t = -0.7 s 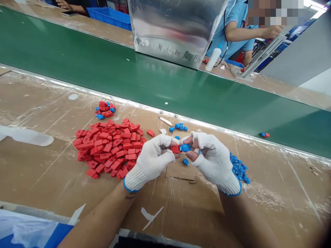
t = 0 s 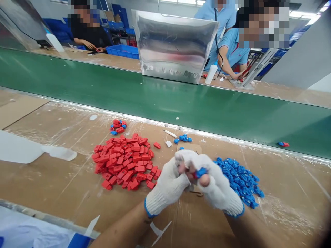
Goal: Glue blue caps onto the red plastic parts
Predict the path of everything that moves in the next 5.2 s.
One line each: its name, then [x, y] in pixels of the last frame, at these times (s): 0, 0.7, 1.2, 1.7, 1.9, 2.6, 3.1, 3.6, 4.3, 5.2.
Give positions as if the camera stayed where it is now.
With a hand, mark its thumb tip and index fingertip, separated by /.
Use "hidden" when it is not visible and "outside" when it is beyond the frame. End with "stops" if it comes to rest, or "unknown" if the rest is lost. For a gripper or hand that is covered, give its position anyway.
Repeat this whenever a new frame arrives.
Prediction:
red plastic part: [195, 176] [256, 158] [289, 148] stops
blue cap: [201, 172] [252, 156] [282, 146] stops
left hand: [196, 172]/[187, 170] [156, 154]/[164, 150] [158, 154]/[163, 154] [221, 199]/[220, 195] [234, 219]/[223, 212] [228, 232]/[225, 223] [205, 209]/[203, 194] [208, 217]/[204, 202] [212, 218]/[207, 207] outside/[215, 224]

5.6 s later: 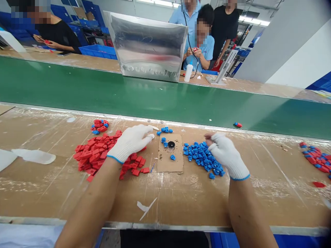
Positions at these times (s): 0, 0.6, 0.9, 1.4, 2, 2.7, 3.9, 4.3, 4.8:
red plastic part: hidden hidden [149, 140] [163, 148] [159, 140] [145, 134] [154, 138] [153, 138] [164, 147]
blue cap: hidden hidden [194, 131] [169, 143] [169, 147] [173, 144] [176, 144] [176, 143] [171, 139]
left hand: [146, 138]/[149, 135] [142, 145]/[146, 147] [151, 140]/[150, 139] [169, 146]/[165, 150] [158, 139]/[156, 141] [148, 132]/[146, 132] [151, 136]/[147, 135] [151, 135]/[149, 134] [159, 139]/[156, 141]
right hand: [208, 142]/[205, 138] [197, 140]/[196, 141] [189, 134]/[194, 132] [167, 148]/[164, 148] [168, 153]/[161, 152] [174, 143]/[175, 146] [176, 144]/[177, 145] [176, 143]/[176, 144] [170, 139]/[171, 138]

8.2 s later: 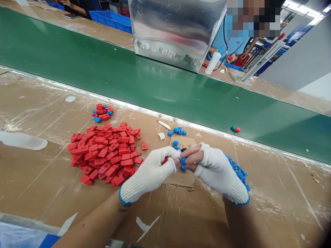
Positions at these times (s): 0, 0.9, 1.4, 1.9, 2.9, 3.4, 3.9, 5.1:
red plastic part: [165, 160] [160, 139] [175, 154] [174, 155] [174, 157] [219, 170] hidden [233, 132]
blue cap: [183, 161] [192, 148] [188, 151] [190, 153] [184, 157] [227, 168] hidden [228, 131]
left hand: [179, 160]/[173, 164] [164, 138]/[160, 137] [178, 158]/[171, 152] [177, 159]/[173, 153] [176, 161]/[176, 153] [183, 165]/[176, 175] [136, 136]/[140, 132] [167, 140]/[164, 139]
right hand: [186, 161]/[184, 166] [194, 151]/[196, 151] [186, 157]/[198, 155] [186, 159]/[197, 155] [179, 162]/[187, 164] [261, 183]/[221, 177] [216, 120]/[216, 118] [206, 148]/[201, 147]

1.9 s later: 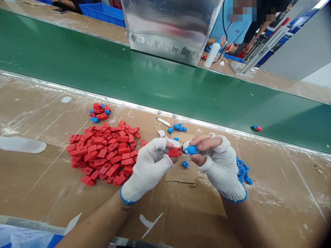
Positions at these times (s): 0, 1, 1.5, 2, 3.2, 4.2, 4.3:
red plastic part: [175, 152] [175, 155] [222, 167] hidden [236, 126] stops
blue cap: [191, 149] [185, 154] [231, 165] hidden [231, 125] stops
blue cap: hidden hidden hidden hidden [206, 141] [187, 148] [187, 148]
left hand: [178, 157]/[174, 150] [177, 158]/[177, 150] [185, 162]/[178, 173] [135, 134]/[139, 130] [167, 137]/[164, 137] [173, 146]/[168, 143] [173, 146]/[168, 143]
right hand: [188, 156]/[198, 152] [181, 159]/[189, 161] [269, 181]/[225, 174] [217, 114]/[218, 113] [208, 144]/[203, 143] [194, 152]/[185, 143] [194, 151]/[186, 142]

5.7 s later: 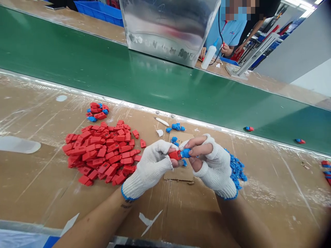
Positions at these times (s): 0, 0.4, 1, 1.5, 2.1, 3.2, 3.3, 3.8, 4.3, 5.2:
red plastic part: [175, 155] [175, 158] [176, 162] [279, 146] [228, 127] stops
blue cap: [185, 153] [183, 156] [185, 164] [290, 144] [225, 124] stops
red plastic part: hidden hidden hidden hidden hidden [167, 147] [168, 148] [168, 147] [167, 146] [174, 153]
blue cap: hidden hidden hidden hidden hidden [196, 141] [192, 144] [184, 147] [186, 147] [190, 151]
left hand: [183, 163]/[170, 156] [181, 163]/[174, 160] [188, 166]/[174, 167] [139, 132]/[141, 123] [141, 140]/[148, 142] [164, 150]/[169, 147] [166, 150]/[170, 147] [166, 149]/[171, 145] [164, 149]/[171, 141] [177, 154]/[177, 154]
right hand: [188, 157]/[188, 159] [184, 162]/[181, 163] [181, 169]/[177, 171] [303, 123]/[273, 142] [217, 113]/[220, 114] [199, 142]/[200, 146] [196, 146]/[196, 148] [190, 149]/[186, 152] [193, 148]/[187, 149] [188, 157]/[200, 155]

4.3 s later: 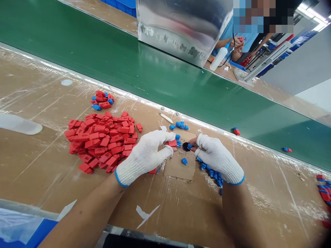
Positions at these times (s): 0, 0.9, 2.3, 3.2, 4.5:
red plastic part: [171, 143] [178, 150] [277, 144] [244, 134] [244, 134]
blue cap: [189, 146] [197, 150] [285, 145] [240, 132] [240, 132]
red plastic part: hidden hidden hidden [147, 121] [170, 137]
left hand: [168, 146]/[175, 139] [182, 152]/[181, 152] [143, 129]/[146, 125] [146, 126]/[146, 118] [173, 137]/[168, 135]
right hand: [196, 148]/[190, 148] [194, 156]/[208, 155] [283, 129]/[274, 138] [250, 118]/[246, 116] [214, 148]/[214, 149]

